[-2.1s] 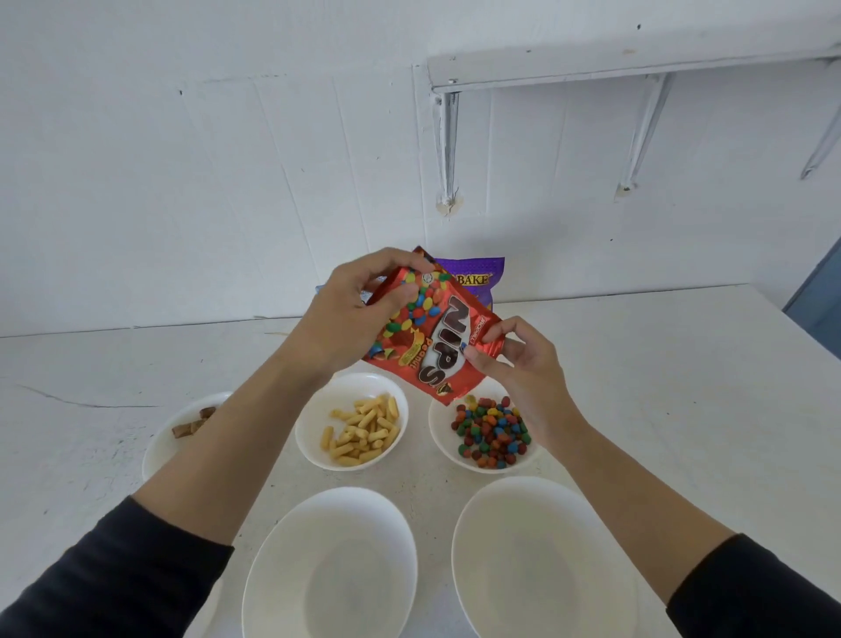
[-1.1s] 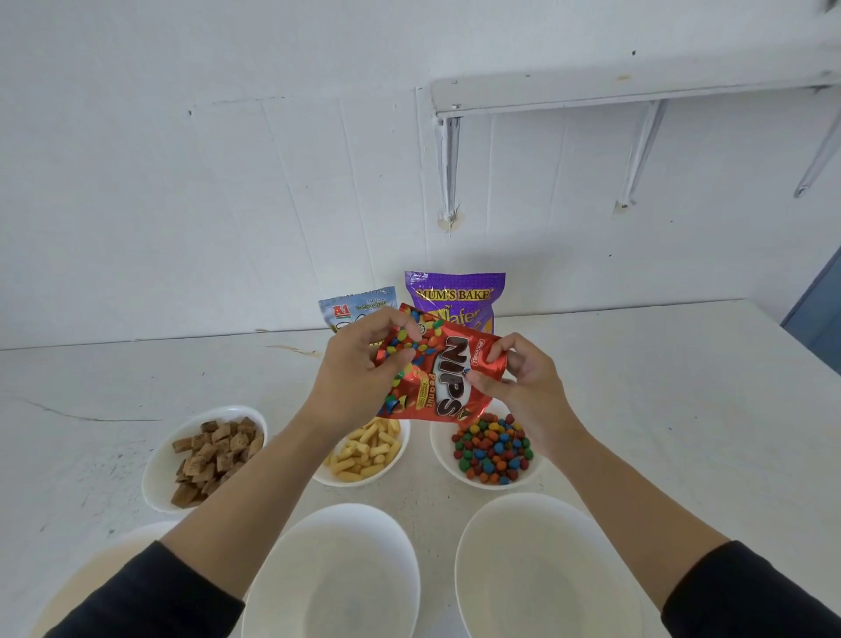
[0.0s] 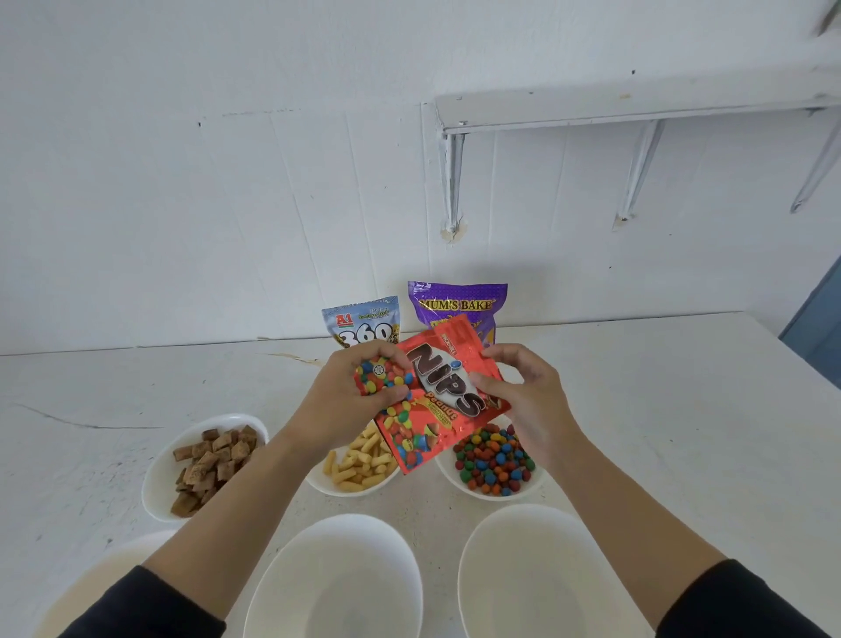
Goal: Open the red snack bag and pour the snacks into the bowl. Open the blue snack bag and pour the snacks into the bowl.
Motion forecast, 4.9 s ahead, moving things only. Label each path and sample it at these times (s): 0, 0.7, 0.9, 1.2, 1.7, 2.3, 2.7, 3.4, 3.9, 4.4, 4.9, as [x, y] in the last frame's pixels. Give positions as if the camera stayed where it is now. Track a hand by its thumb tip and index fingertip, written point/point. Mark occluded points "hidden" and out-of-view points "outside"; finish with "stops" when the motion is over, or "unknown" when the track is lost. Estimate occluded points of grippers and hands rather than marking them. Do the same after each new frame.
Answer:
red Nips candy bag: [431, 392] [411, 383] [344, 384] [124, 397] outside hidden outside outside hidden hidden hidden
left hand: [410, 382]/[406, 368] [418, 410]/[405, 359] [341, 360]/[332, 341] [120, 382]/[114, 363] outside unknown
right hand: [469, 377]/[481, 361] [443, 335]/[436, 325] [378, 332]/[366, 322] [188, 336]/[161, 333] outside outside outside outside outside [77, 410]/[66, 409] [349, 292]/[345, 282]

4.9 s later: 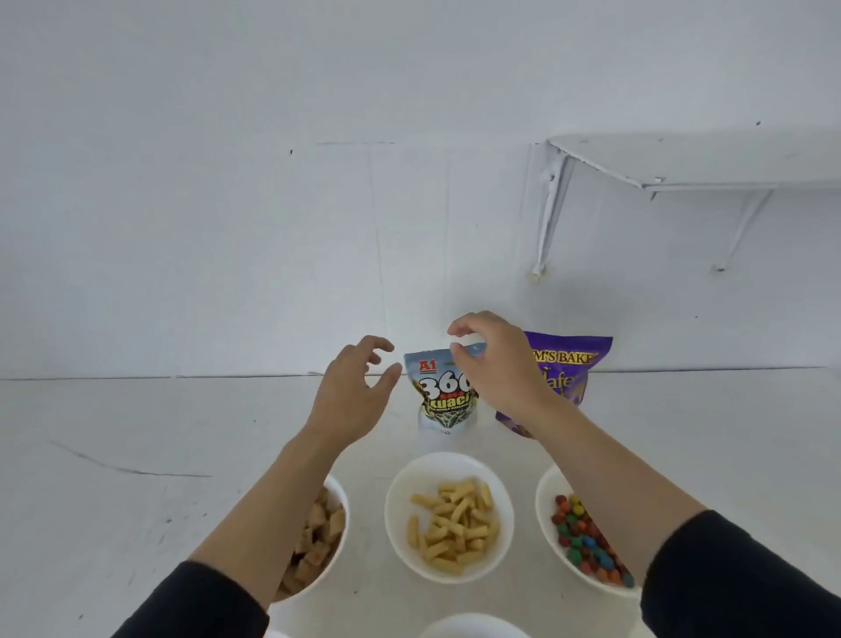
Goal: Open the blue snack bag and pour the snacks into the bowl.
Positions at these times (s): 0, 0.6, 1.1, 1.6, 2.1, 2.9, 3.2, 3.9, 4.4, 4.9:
blue 360 Kuaci sunflower seed bag: [445, 389] [438, 383] [280, 401] outside outside outside outside outside outside outside
left hand: [398, 365]/[394, 353] [411, 351]/[412, 356] [236, 352]/[239, 357] outside outside outside outside outside outside outside
right hand: [456, 343]/[450, 332] [456, 352]/[447, 348] [307, 353]/[290, 343] outside outside outside outside outside outside outside

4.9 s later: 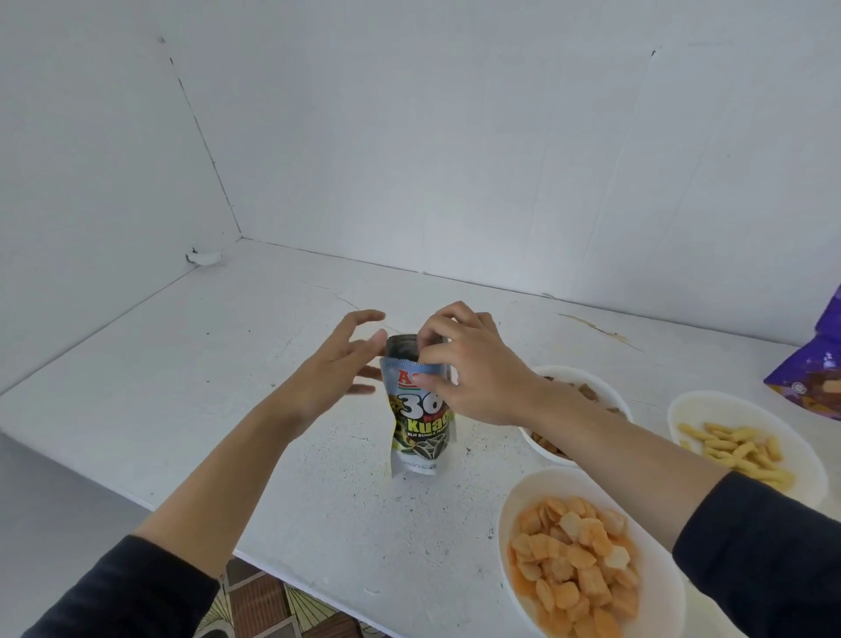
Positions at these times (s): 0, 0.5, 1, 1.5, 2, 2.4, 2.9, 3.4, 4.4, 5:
blue 360 Kuaci sunflower seed bag: [420, 410] [445, 303] [509, 294] [600, 310] [726, 372] [823, 435] outside outside outside outside
left hand: [384, 333]/[391, 322] [414, 341]/[394, 305] [455, 310]/[462, 289] [528, 307]/[547, 285] [652, 362]/[660, 334] [744, 418]/[740, 379] [804, 533]/[770, 469] [829, 590]/[794, 524] outside outside
right hand: [412, 377]/[425, 377] [465, 239]/[475, 263] [562, 226]/[562, 238] [658, 254]/[658, 241] [791, 325]/[793, 312] outside outside outside outside outside

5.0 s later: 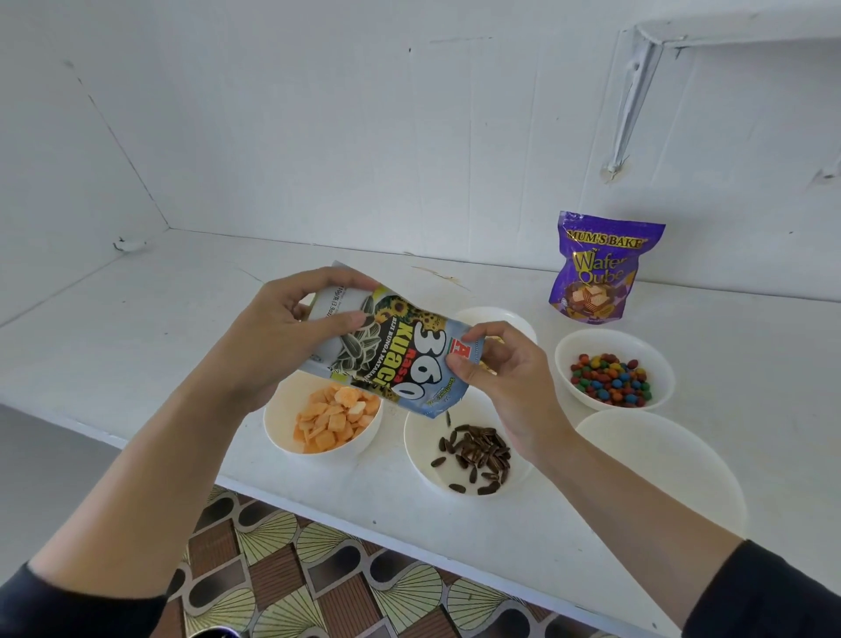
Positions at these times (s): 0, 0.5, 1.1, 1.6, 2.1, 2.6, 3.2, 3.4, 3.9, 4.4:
blue 360 Kuaci sunflower seed bag: [390, 345] [388, 339] [382, 321] [388, 338] [400, 335] [416, 340] [420, 357] [416, 362] [378, 345] [124, 437]
left hand: [359, 317]/[371, 291] [357, 307]/[371, 282] [345, 285]/[362, 264] [365, 300]/[380, 274] [380, 299]/[395, 261] [404, 315]/[420, 278] [388, 352]/[380, 310] [384, 384]/[384, 336] [386, 360]/[368, 289] [84, 353]/[77, 332]
right hand: [450, 360]/[465, 343] [450, 353]/[465, 334] [446, 341]/[460, 324] [452, 365]/[467, 350] [464, 353]/[479, 341] [467, 352]/[486, 343] [466, 362]/[463, 342] [469, 342]/[462, 339] [395, 261]/[412, 254] [136, 336]/[169, 303]

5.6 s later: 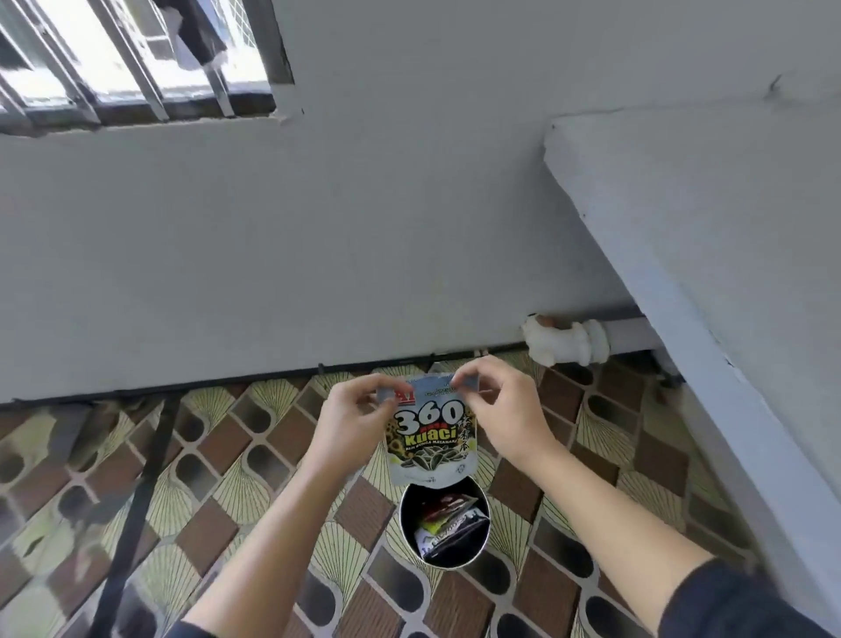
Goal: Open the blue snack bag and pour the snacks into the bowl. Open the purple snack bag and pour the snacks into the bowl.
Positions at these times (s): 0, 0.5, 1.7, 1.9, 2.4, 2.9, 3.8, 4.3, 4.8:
blue 360 Kuaci sunflower seed bag: [430, 430] [435, 466] hidden hidden hidden hidden hidden hidden hidden
left hand: [397, 393]/[415, 389] [419, 459]/[426, 449] unknown
right hand: [459, 388]/[453, 386] [450, 451]/[445, 446] unknown

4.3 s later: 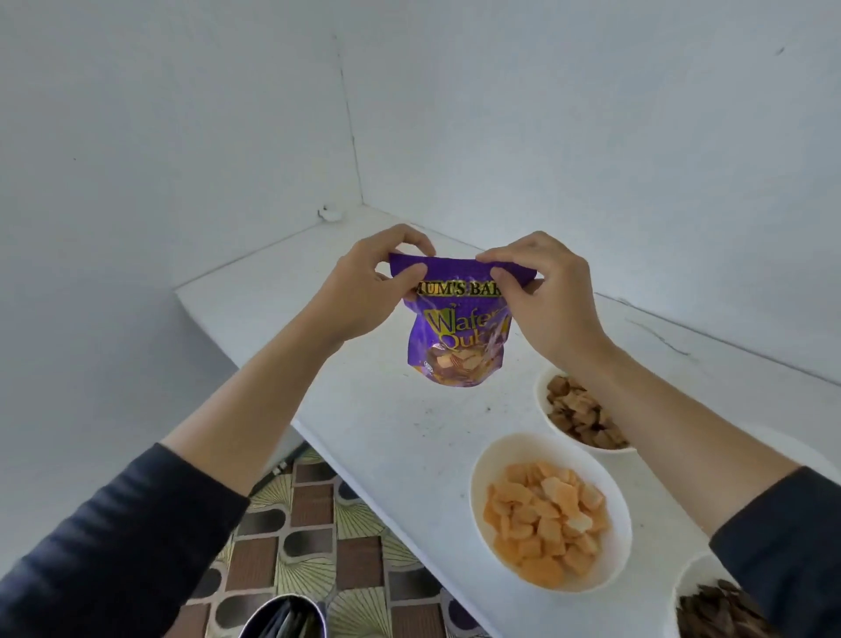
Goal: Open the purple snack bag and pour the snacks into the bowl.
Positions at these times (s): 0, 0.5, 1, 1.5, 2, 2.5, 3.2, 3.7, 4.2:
purple Mum's Bake wafer bag: [460, 320] [416, 348] [416, 351] [413, 352] [415, 351] [414, 352] [409, 355] [416, 366] [417, 372]
left hand: [416, 266]/[431, 260] [379, 303]/[398, 296] [383, 302]/[386, 300] [378, 310]/[385, 300] [380, 306]/[386, 297] [376, 308]/[384, 299] [385, 301]/[389, 309] [399, 323]/[402, 311] [396, 329]/[395, 325]
right hand: [503, 269]/[483, 257] [441, 311]/[427, 299] [417, 306]/[409, 299] [411, 311]/[402, 299] [419, 305]/[408, 300] [418, 304]/[406, 301] [398, 312]/[400, 310] [414, 325]/[408, 325] [423, 328]/[415, 332]

